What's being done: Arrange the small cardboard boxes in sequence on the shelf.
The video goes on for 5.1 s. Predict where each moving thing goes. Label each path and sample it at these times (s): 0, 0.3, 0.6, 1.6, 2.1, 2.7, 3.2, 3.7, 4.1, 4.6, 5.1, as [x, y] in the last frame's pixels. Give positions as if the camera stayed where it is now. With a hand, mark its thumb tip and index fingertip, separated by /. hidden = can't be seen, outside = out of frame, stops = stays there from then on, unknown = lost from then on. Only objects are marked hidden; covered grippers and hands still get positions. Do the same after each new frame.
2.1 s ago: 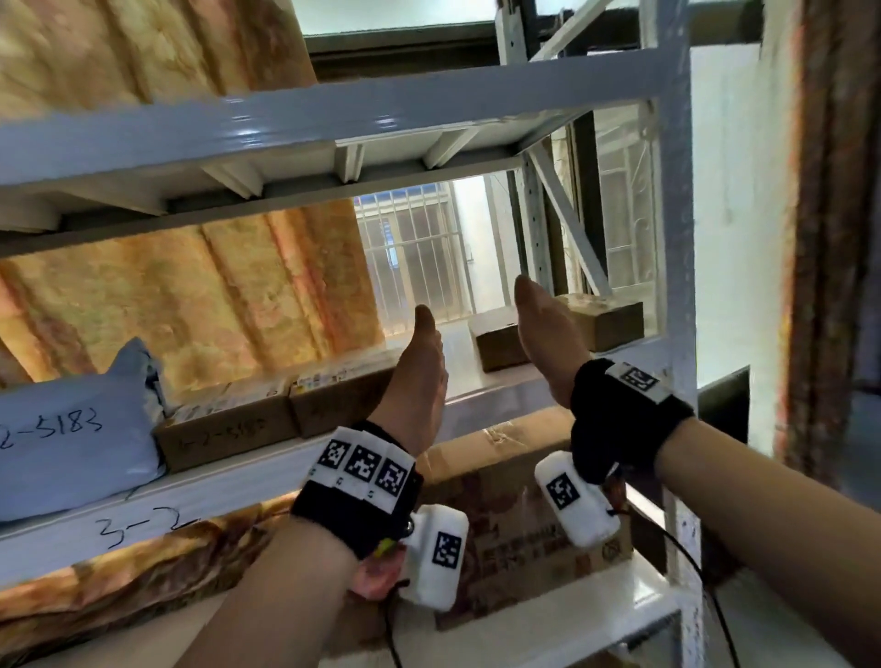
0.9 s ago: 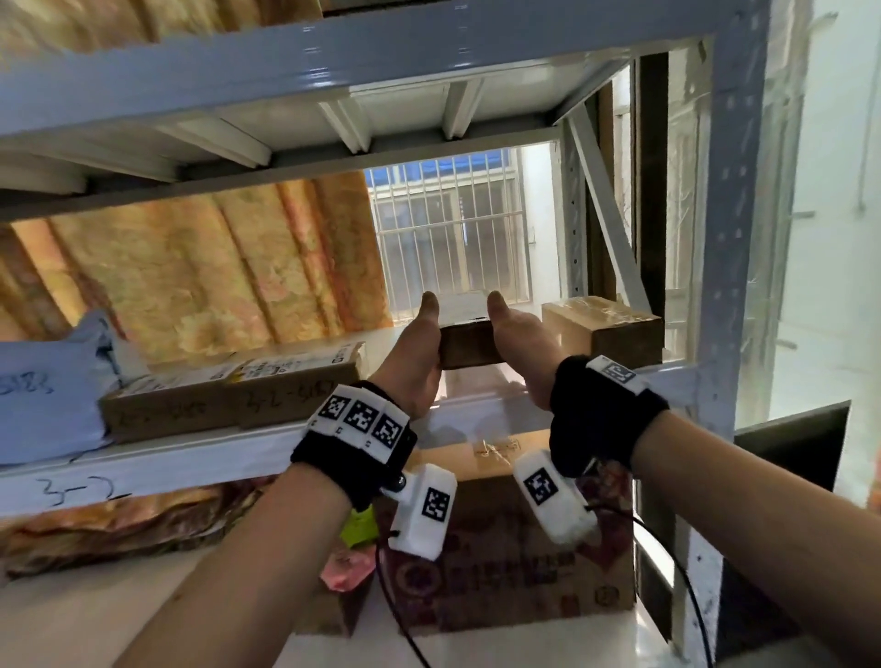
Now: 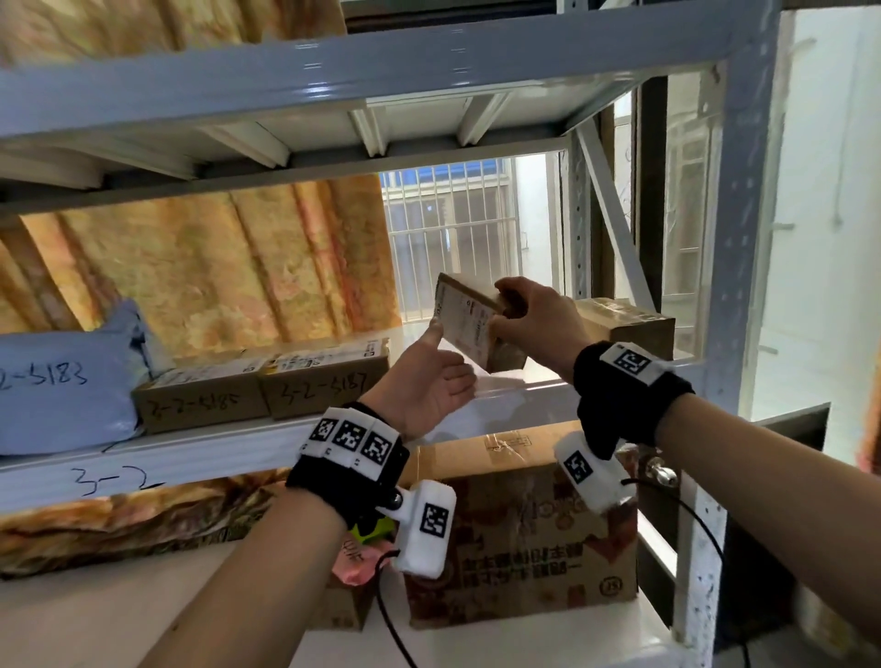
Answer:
small cardboard box marked 3-2-5186: [478, 322] [477, 348] [478, 346] [483, 352] [485, 360] [494, 327] [492, 326] [488, 316] [449, 338] [468, 360] [478, 352]
left hand: [441, 319]/[476, 367] [413, 294]/[435, 313] [413, 294]/[428, 310] [413, 319]/[442, 342] [420, 310]/[419, 332] [432, 316]/[461, 339] [448, 315]/[457, 342] [461, 313]/[507, 321] [452, 322]/[499, 337] [418, 303]/[445, 332] [443, 274]/[436, 294]
right hand: [493, 322]/[496, 285] [511, 340]/[492, 306] [511, 305]/[528, 267] [544, 348]/[538, 319] [540, 324]/[543, 317] [542, 258]/[524, 295] [472, 233]/[482, 288] [509, 280]/[478, 306] [463, 308]/[462, 330] [456, 311]/[461, 337] [540, 297]/[523, 316]

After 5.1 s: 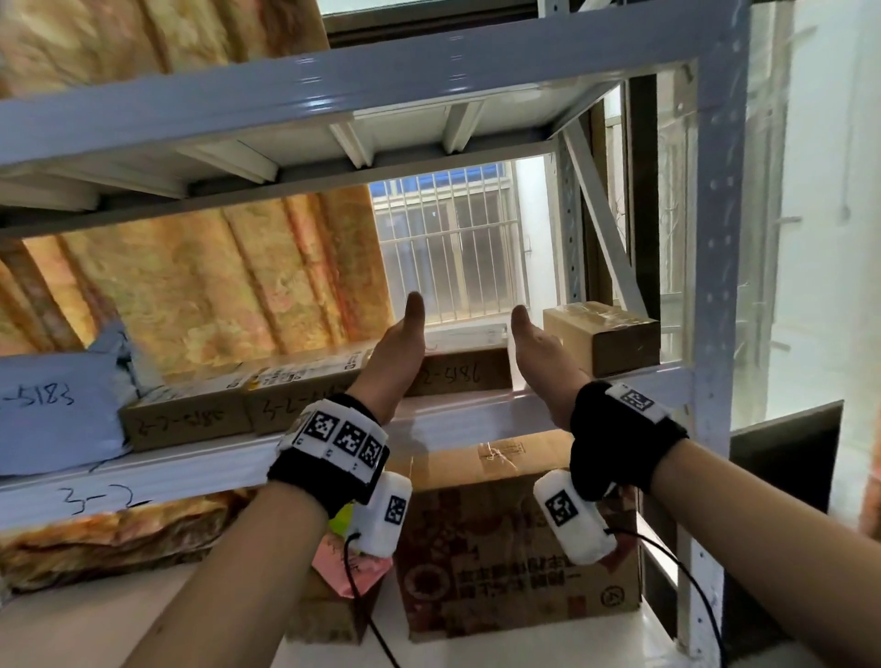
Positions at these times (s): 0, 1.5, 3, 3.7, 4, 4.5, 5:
small taped cardboard box marked 3-2-5184: [602, 337] [602, 337] [623, 334] [582, 338] [598, 329] [611, 329] [593, 331]
left hand: [418, 286]/[418, 304] [449, 298]/[427, 331] [544, 295]/[572, 329] [529, 278]/[534, 316] [533, 283]/[566, 319] [531, 305]/[555, 325] [532, 317]/[560, 338]
right hand: [519, 305]/[507, 323] [501, 282]/[501, 317] [565, 256]/[575, 319] [613, 252]/[578, 305] [573, 312]/[545, 323] [631, 270]/[603, 300] [585, 289]/[543, 320]

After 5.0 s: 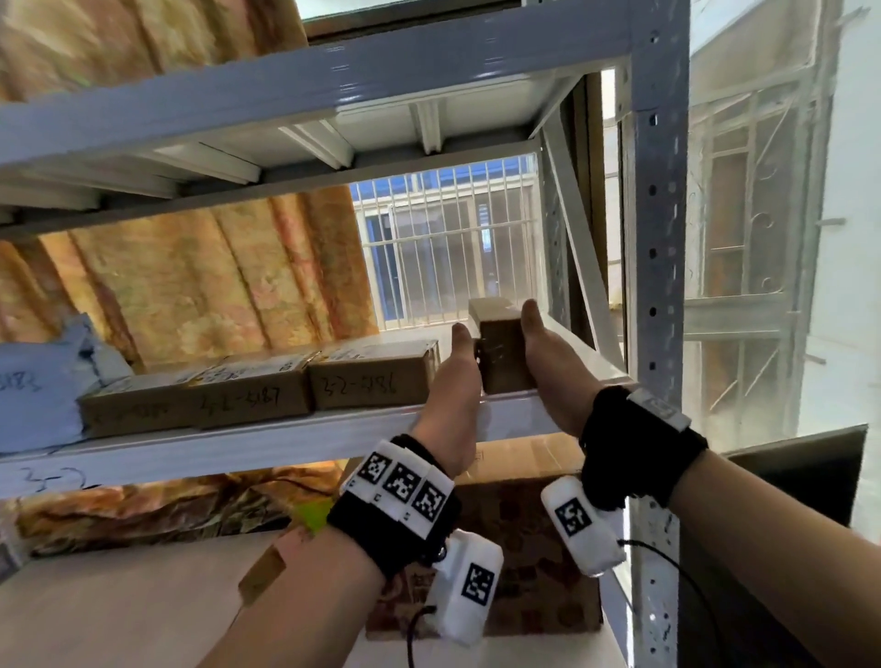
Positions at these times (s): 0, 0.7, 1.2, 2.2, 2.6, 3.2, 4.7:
small taped cardboard box marked 3-2-5184: [502, 344] [513, 286] [513, 291] [507, 329] [516, 355] [512, 357] [498, 355]
left hand: [463, 326]/[501, 347] [475, 339]/[502, 322] [495, 342]/[513, 323] [435, 263]/[463, 287] [476, 289]/[474, 348] [484, 300]/[471, 355] [399, 339]/[389, 308]
right hand: [522, 298]/[486, 328] [505, 360]/[545, 291] [505, 362]/[545, 296] [555, 369]/[541, 316] [566, 376]/[547, 329] [560, 384]/[542, 324] [519, 300]/[539, 310]

